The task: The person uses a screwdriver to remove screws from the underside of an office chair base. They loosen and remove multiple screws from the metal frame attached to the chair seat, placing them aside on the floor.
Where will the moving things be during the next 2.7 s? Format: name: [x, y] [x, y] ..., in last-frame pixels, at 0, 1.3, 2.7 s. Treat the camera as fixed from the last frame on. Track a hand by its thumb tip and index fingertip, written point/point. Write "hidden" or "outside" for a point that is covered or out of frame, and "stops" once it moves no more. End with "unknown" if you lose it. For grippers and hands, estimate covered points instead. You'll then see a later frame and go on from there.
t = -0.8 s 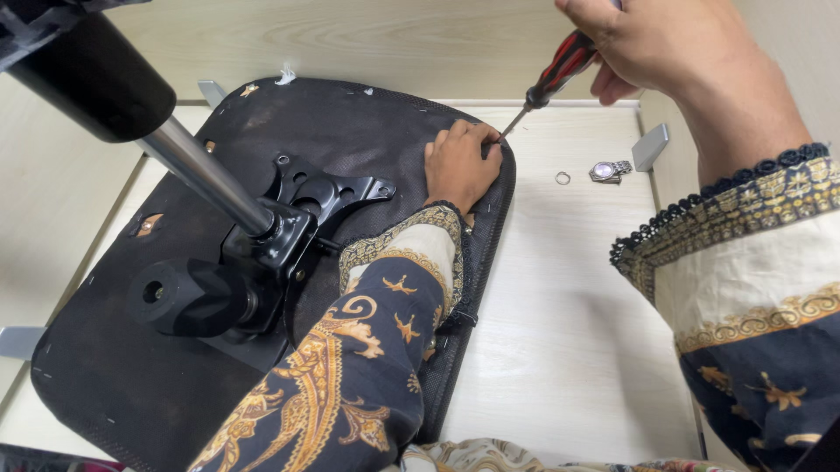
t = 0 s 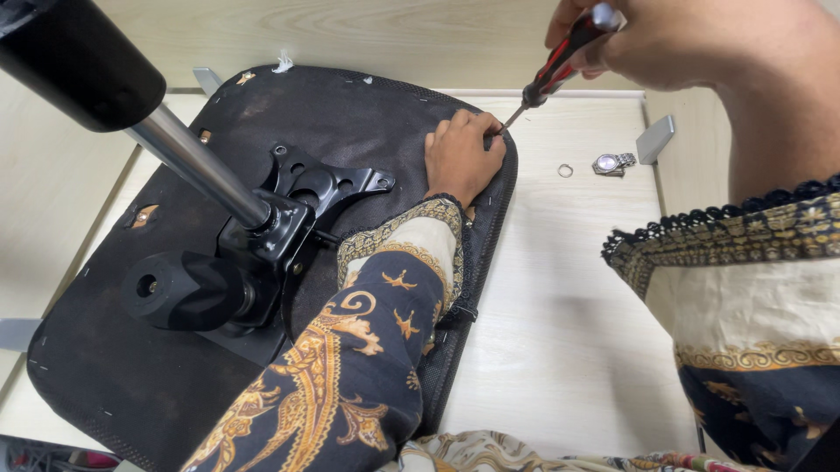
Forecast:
red and black screwdriver: [554, 72] [551, 93] [604, 185]
left hand: [499, 142]/[497, 133] [499, 141]/[497, 131] [502, 169]/[494, 133]
right hand: [565, 56]/[560, 41] [549, 65]/[596, 74] [595, 213]/[622, 188]

